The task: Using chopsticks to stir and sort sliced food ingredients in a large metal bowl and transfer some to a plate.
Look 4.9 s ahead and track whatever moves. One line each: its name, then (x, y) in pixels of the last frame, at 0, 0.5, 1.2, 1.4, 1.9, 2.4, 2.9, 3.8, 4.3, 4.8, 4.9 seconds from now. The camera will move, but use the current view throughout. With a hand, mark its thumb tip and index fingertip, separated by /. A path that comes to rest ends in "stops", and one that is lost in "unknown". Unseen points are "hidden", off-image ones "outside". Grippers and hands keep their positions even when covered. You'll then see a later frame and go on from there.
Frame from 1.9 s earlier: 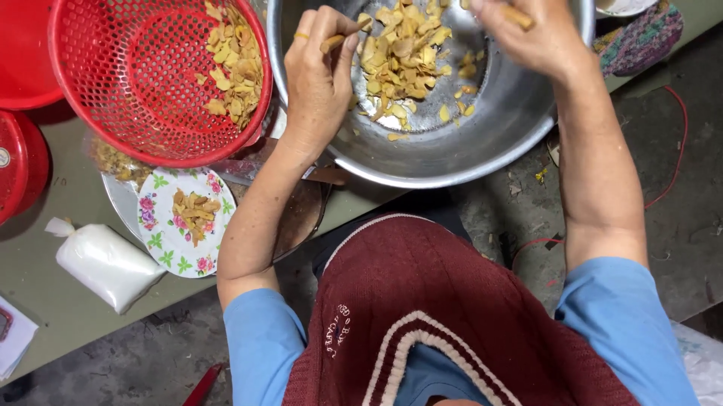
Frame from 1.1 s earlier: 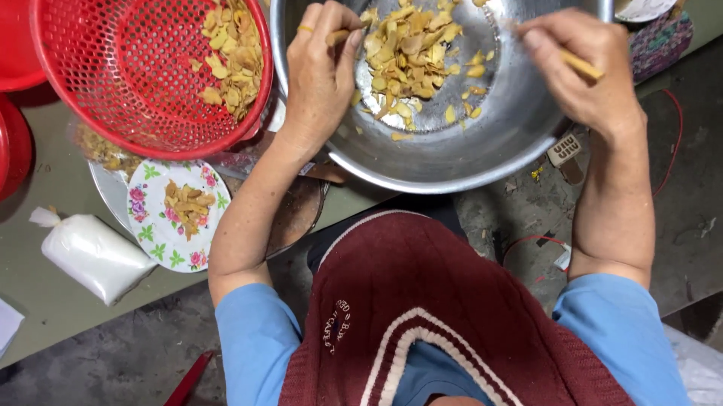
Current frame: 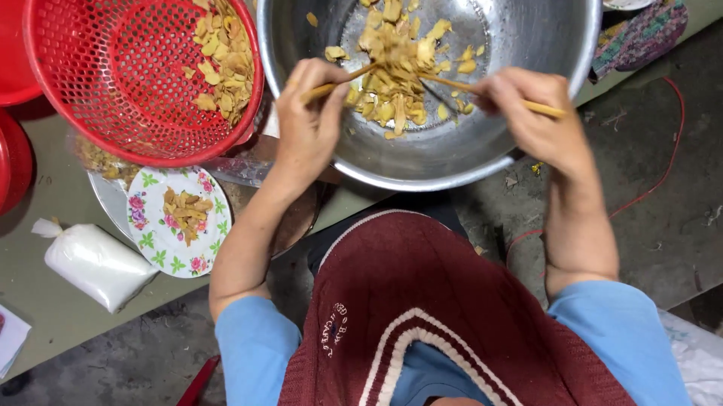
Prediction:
wooden chopstick: (352, 76) (371, 67) (333, 81) (350, 78) (347, 48) (353, 67) (359, 61) (307, 42) (318, 42) (320, 96) (336, 96)
wooden chopstick: (488, 92) (478, 71) (529, 78) (499, 83) (483, 56) (488, 88) (472, 91) (531, 109) (554, 68) (551, 101) (535, 97)
left hand: (342, 82)/(349, 87) (364, 72)/(367, 79) (328, 90)/(330, 92) (344, 83)/(349, 87) (354, 41)/(353, 49) (355, 65)/(354, 76) (358, 62)/(360, 68) (326, 39)/(325, 43) (329, 36)/(333, 40) (334, 91)/(333, 100) (343, 89)/(343, 98)
right hand: (489, 81)/(471, 94) (482, 58)/(465, 77) (539, 55)/(516, 81) (505, 58)/(488, 86) (469, 42)/(466, 65) (476, 69)/(466, 94) (480, 71)/(479, 107) (523, 82)/(506, 110) (567, 32)/(543, 59) (551, 69)/(530, 95) (527, 67)/(513, 99)

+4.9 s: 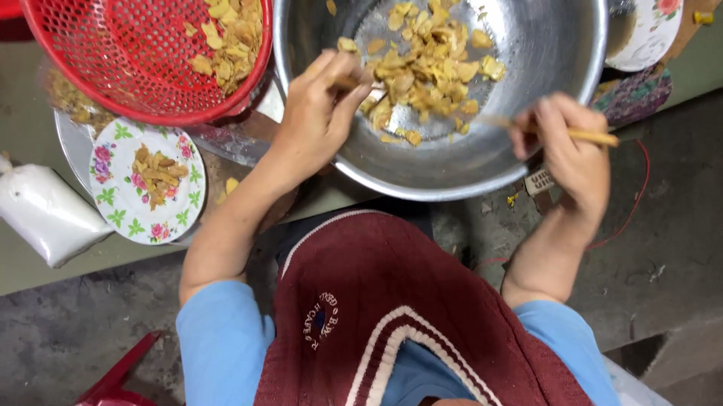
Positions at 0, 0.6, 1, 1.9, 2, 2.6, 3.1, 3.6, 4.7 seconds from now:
wooden chopstick: (357, 83) (412, 57) (386, 49) (402, 21) (401, 54) (373, 52) (382, 44) (352, 111) (386, 104)
wooden chopstick: (542, 129) (513, 73) (507, 73) (502, 99) (499, 112) (548, 91) (520, 76) (550, 146) (494, 127)
pile of yellow ginger slices: (429, 70) (441, 56) (430, 59) (430, 74) (431, 73) (417, 73) (420, 80) (407, 81) (417, 87)
left hand: (366, 78)/(364, 87) (429, 52)/(423, 62) (395, 44)/(391, 50) (418, 25)/(414, 24) (409, 45)/(404, 47) (377, 48)/(376, 58) (396, 41)/(398, 44) (363, 104)/(362, 109) (389, 102)/(389, 108)
right hand: (541, 97)/(521, 126) (523, 49)/(502, 69) (497, 56)/(496, 74) (496, 78)/(491, 101) (518, 97)/(501, 120) (566, 75)/(542, 98) (524, 56)/(510, 79) (558, 124)/(533, 140) (504, 106)/(484, 122)

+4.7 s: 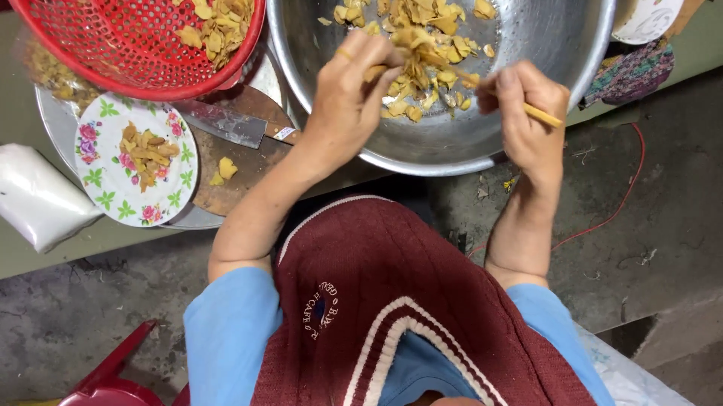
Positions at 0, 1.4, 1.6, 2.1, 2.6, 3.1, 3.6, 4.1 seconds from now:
wooden chopstick: (389, 68) (365, 33) (373, 46) (354, 29) (342, 83) (392, 59) (467, 37) hidden
wooden chopstick: (499, 95) (533, 49) (528, 64) (526, 24) (548, 101) (542, 102) (512, 54) (486, 11)
pile of yellow ginger slices: (420, 51) (420, 63) (420, 45) (417, 54) (408, 58) (426, 62) (408, 28) (434, 43)
left hand: (392, 66)/(392, 71) (374, 36)/(375, 38) (383, 41)/(386, 51) (360, 21)/(364, 19) (348, 79)/(349, 82) (397, 58)/(396, 62) (450, 71)/(462, 66) unknown
right hand: (512, 71)/(488, 91) (534, 32)/(517, 54) (530, 42)/(508, 57) (520, 12)/(513, 20) (572, 72)/(544, 97) (543, 53)/(524, 89) unknown

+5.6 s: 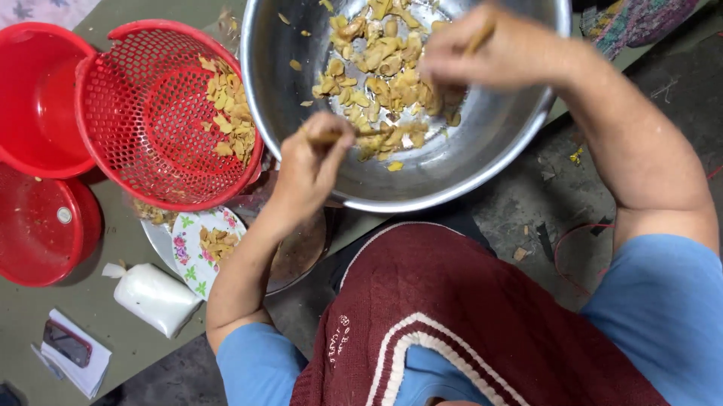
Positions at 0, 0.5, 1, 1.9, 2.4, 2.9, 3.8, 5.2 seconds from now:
wooden chopstick: (341, 135) (327, 47) (354, 159) (337, 146) (339, 157) (300, 100) (368, 102) (378, 133)
wooden chopstick: (463, 54) (471, 50) outside (496, 72) outside (463, 142) (524, 61) (482, 147)
pile of yellow ginger slices: (382, 79) (389, 82) (363, 84) (364, 92) (365, 98) (370, 105) (392, 102) (385, 92)
left hand: (346, 131)/(347, 139) (337, 40)/(337, 52) (359, 146)/(364, 160) (318, 148)/(338, 143) (344, 157)/(350, 162) (314, 88)/(315, 93) (367, 90)/(374, 104) unknown
right hand: (422, 65)/(440, 80) (440, 51)/(462, 56) outside (486, 69)/(494, 77) outside/(436, 8) (475, 143)/(470, 145) (514, 52)/(516, 68) (494, 147)/(490, 149)

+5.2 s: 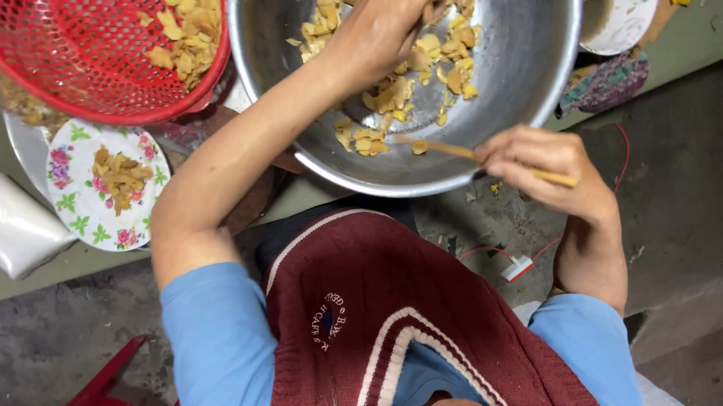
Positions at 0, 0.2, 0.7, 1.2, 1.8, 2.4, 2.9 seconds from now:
wooden chopstick: (397, 110) (396, 115) (325, 21) (308, 110) (330, 164) (333, 38) (331, 94)
wooden chopstick: (483, 158) (536, 86) (453, 160) (433, 39) (466, 100) (494, 150) (460, 50)
pile of yellow ginger slices: (407, 70) (398, 54) (394, 73) (377, 78) (400, 77) (421, 65) (405, 73)
right hand: (496, 162)/(489, 163) (519, 74)/(518, 81) (454, 172)/(449, 167) (411, 53)/(412, 42) (456, 69)/(452, 76) (465, 161)/(458, 151) (437, 46)/(433, 47)

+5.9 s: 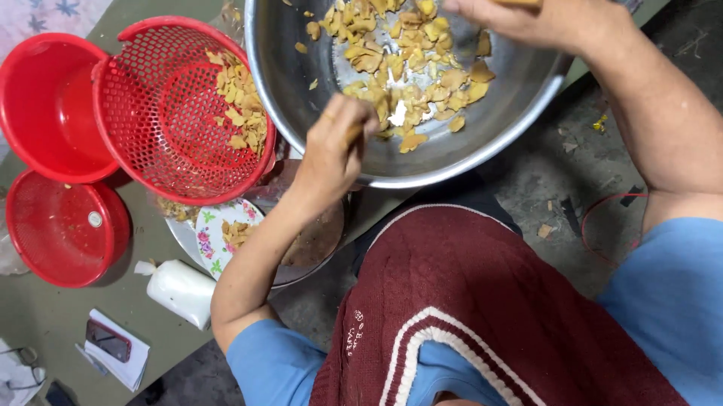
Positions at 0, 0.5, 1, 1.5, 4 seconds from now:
wooden chopstick: (357, 129) (336, 95) (313, 93) (346, 160) (352, 115)
wooden chopstick: hidden (500, 120) (428, 20) (531, 15) hidden
pile of yellow ginger slices: (407, 65) (407, 61) (395, 77) (402, 70) (406, 76)
left hand: (363, 117)/(369, 121) (343, 75)/(345, 83) (319, 89)/(321, 90) (350, 163)/(350, 166) (361, 110)/(365, 107)

